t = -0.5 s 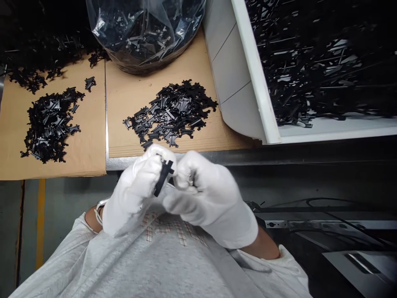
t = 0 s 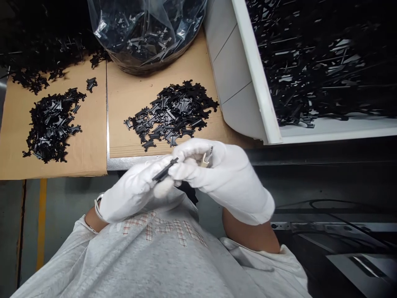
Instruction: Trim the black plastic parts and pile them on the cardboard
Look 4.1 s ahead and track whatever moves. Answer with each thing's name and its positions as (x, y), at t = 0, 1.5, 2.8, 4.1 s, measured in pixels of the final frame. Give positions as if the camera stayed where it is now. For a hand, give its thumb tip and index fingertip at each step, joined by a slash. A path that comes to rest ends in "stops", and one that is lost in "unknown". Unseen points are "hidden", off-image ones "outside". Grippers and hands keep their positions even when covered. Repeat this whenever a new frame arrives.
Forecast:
metal utility knife: (207, 157) (189, 173) (211, 155) hidden
left hand: (173, 180)/(180, 177) (163, 161)/(157, 172) (82, 132)/(73, 132) (180, 155)/(176, 156)
right hand: (158, 169)/(174, 166) (177, 175)/(156, 148) (206, 145)/(192, 138) (175, 140)/(171, 138)

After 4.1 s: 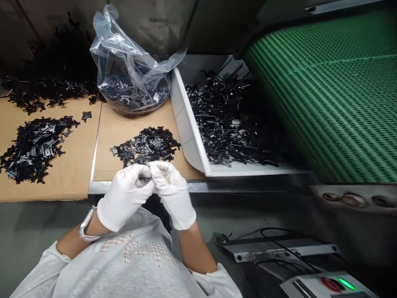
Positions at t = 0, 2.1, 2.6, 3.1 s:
metal utility knife: hidden hidden (163, 204) (174, 186)
small black plastic part: (145, 179) hidden (155, 203) (149, 199)
right hand: (151, 167)/(149, 166) (155, 217)/(143, 192) (158, 220)/(147, 180) (145, 187)/(148, 189)

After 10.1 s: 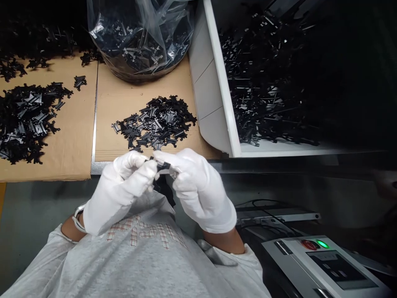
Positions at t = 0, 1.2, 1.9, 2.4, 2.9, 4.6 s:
metal utility knife: (174, 174) (182, 168) (192, 167) (197, 166) (195, 186) (235, 195)
small black plastic part: (161, 166) (155, 182) (156, 174) hidden hidden hidden
left hand: (160, 165)/(149, 176) (158, 167)/(143, 185) (153, 162)/(143, 179) (142, 135)/(136, 144) (142, 139)/(122, 113) (303, 54)/outside
right hand: (173, 180)/(151, 153) (169, 174)/(154, 147) (150, 186)/(142, 174) (180, 165)/(177, 149) (208, 176)/(193, 174) (240, 187)/(223, 178)

